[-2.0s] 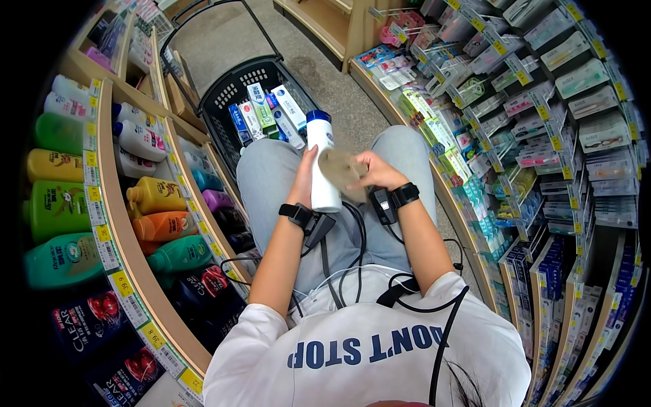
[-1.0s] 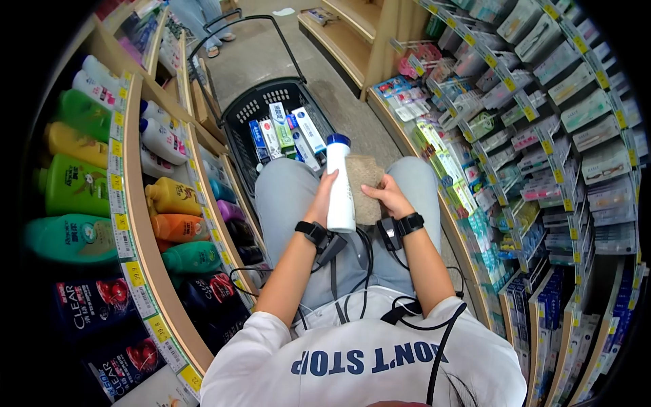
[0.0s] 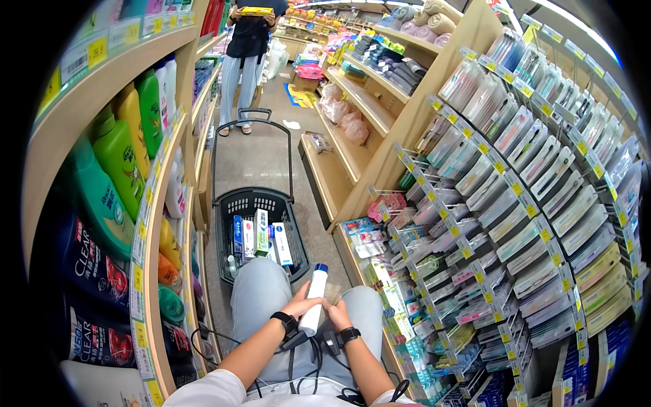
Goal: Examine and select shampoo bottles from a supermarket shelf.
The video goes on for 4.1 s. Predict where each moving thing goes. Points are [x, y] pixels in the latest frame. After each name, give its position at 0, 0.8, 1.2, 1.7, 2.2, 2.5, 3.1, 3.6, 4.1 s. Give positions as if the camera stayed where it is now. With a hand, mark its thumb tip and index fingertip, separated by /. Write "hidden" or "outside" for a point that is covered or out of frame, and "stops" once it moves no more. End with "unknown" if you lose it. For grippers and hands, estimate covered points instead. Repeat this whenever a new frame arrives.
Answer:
white shampoo bottle with blue cap: [314, 300] [314, 296] [313, 294] [314, 293] [312, 294] [312, 293] [308, 292] stops
beige wiping cloth: [332, 296] [327, 299] [325, 292] [327, 291] [325, 292] [325, 291] [320, 291] [317, 286] [323, 281]
left hand: [323, 300]/[311, 282] [322, 295]/[311, 277] [319, 291]/[313, 276] [321, 290]/[314, 275] [317, 289]/[312, 275] [317, 289]/[313, 277] [315, 288]/[307, 276] [315, 293]/[306, 273] [312, 296]/[313, 292]
right hand: [322, 299]/[323, 295] [313, 303]/[314, 302] [315, 297]/[313, 296] [318, 296]/[311, 298] [317, 298]/[310, 300] [317, 297]/[311, 300] [316, 296]/[318, 300] [313, 293]/[316, 296] [320, 290]/[322, 296]

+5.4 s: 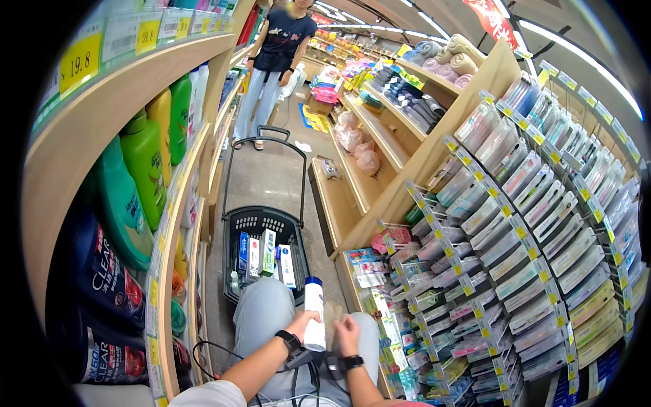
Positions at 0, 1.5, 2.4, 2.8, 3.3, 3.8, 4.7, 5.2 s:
white shampoo bottle with blue cap: [314, 314] [313, 319] [299, 317] [306, 319] [305, 321] [297, 321] [313, 316] [311, 320]
beige wiping cloth: [333, 317] [328, 327] [317, 326] [323, 329] [322, 332] [314, 331] [327, 311] [333, 306]
left hand: [318, 320]/[321, 319] [316, 323]/[318, 324] [306, 322]/[306, 321] [314, 324]/[312, 322] [311, 326]/[310, 324] [305, 327]/[303, 324] [320, 322]/[317, 317] [317, 328]/[316, 321]
right hand: [340, 321]/[340, 316] [437, 285]/[446, 279] [369, 324]/[368, 331] [367, 345]/[360, 347] [422, 300]/[419, 289] [322, 287]/[316, 278] [325, 320]/[325, 316] [330, 314]/[331, 312]

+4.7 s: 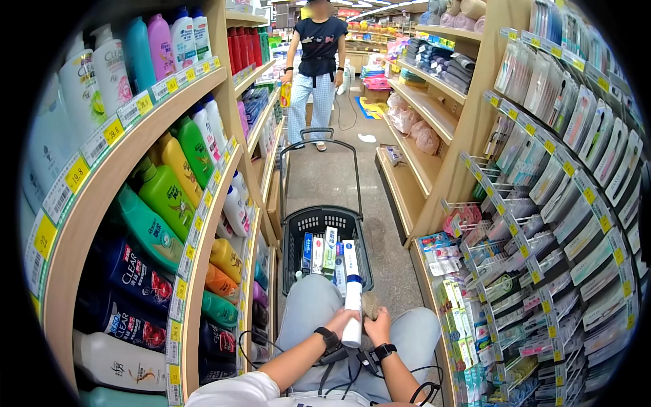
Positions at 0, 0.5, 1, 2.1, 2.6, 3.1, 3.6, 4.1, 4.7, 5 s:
left hand: [358, 318]/[359, 313] [356, 324]/[360, 317] [357, 320]/[359, 312] [356, 327]/[358, 319] [350, 322]/[351, 319] [348, 320]/[349, 319] [349, 321]/[349, 315] [349, 321]/[350, 316] [352, 306]/[353, 311] [344, 296]/[353, 306]

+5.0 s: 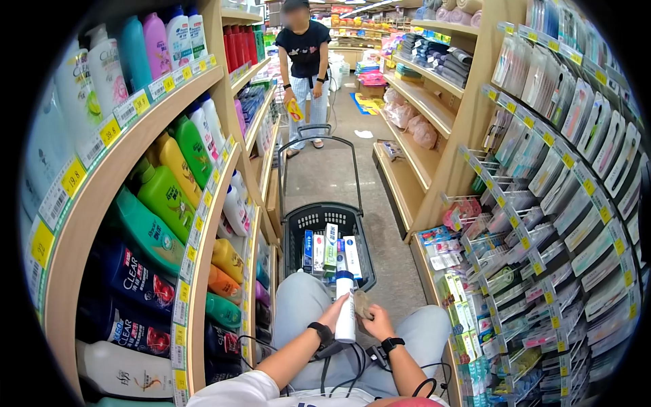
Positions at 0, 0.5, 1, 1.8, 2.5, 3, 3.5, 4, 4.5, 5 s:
left hand: [348, 293]/[357, 303] [360, 306]/[357, 309] [355, 300]/[357, 306] [351, 298]/[354, 303] [350, 298]/[354, 303] [352, 300]/[355, 304] [352, 305]/[360, 303] [352, 309]/[358, 307] [356, 308]/[360, 306] [359, 303]/[366, 302]
right hand: [365, 318]/[365, 311] [367, 319]/[367, 315] [366, 318]/[367, 313] [365, 319]/[366, 313] [365, 319]/[367, 313] [365, 318]/[366, 312] [368, 308]/[367, 294] outside [372, 300]/[373, 297] [369, 304]/[374, 304]

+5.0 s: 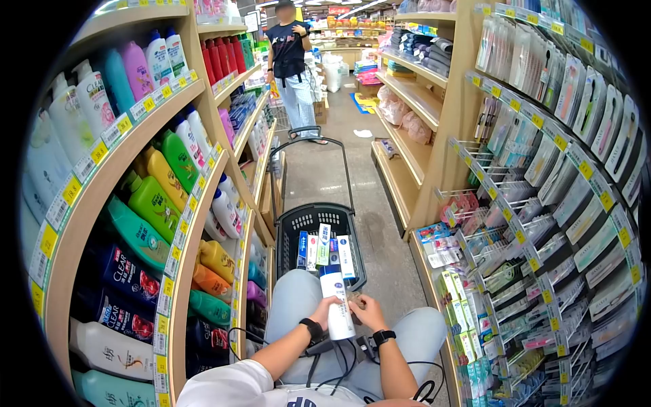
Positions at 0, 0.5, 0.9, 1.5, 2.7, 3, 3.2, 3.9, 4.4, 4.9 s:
white shampoo bottle with blue cap: [337, 302] [330, 303] [330, 303] [345, 314] [332, 308] [329, 309] stops
beige wiping cloth: [355, 303] [352, 303] [351, 300] [369, 290] [352, 308] [350, 309] stops
left hand: [339, 301]/[348, 301] [331, 301]/[342, 301] [332, 297]/[342, 300] [353, 302]/[357, 310] [337, 304]/[344, 306] [335, 304]/[340, 305] stops
right hand: [350, 303]/[356, 303] [345, 302]/[349, 299] [354, 293]/[356, 288] [364, 288]/[368, 279] [352, 297]/[350, 294] [350, 301]/[350, 298] stops

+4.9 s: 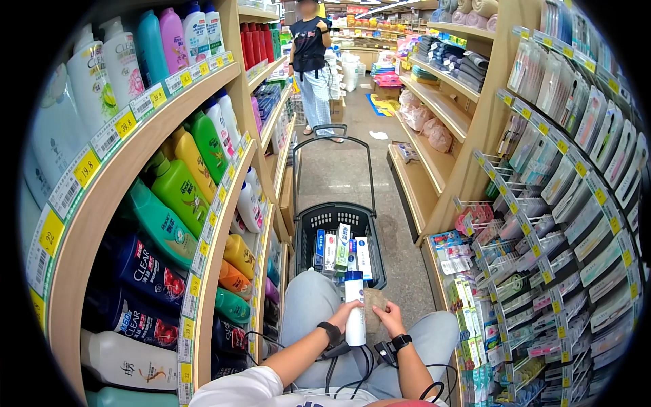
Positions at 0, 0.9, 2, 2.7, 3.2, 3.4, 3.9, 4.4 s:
right hand: [374, 307]/[374, 302] [486, 305]/[501, 281] [552, 314]/[557, 295] [462, 307]/[467, 303] [439, 351]/[441, 363] [417, 406]/outside [384, 360]/[377, 366] [379, 307]/[377, 308]

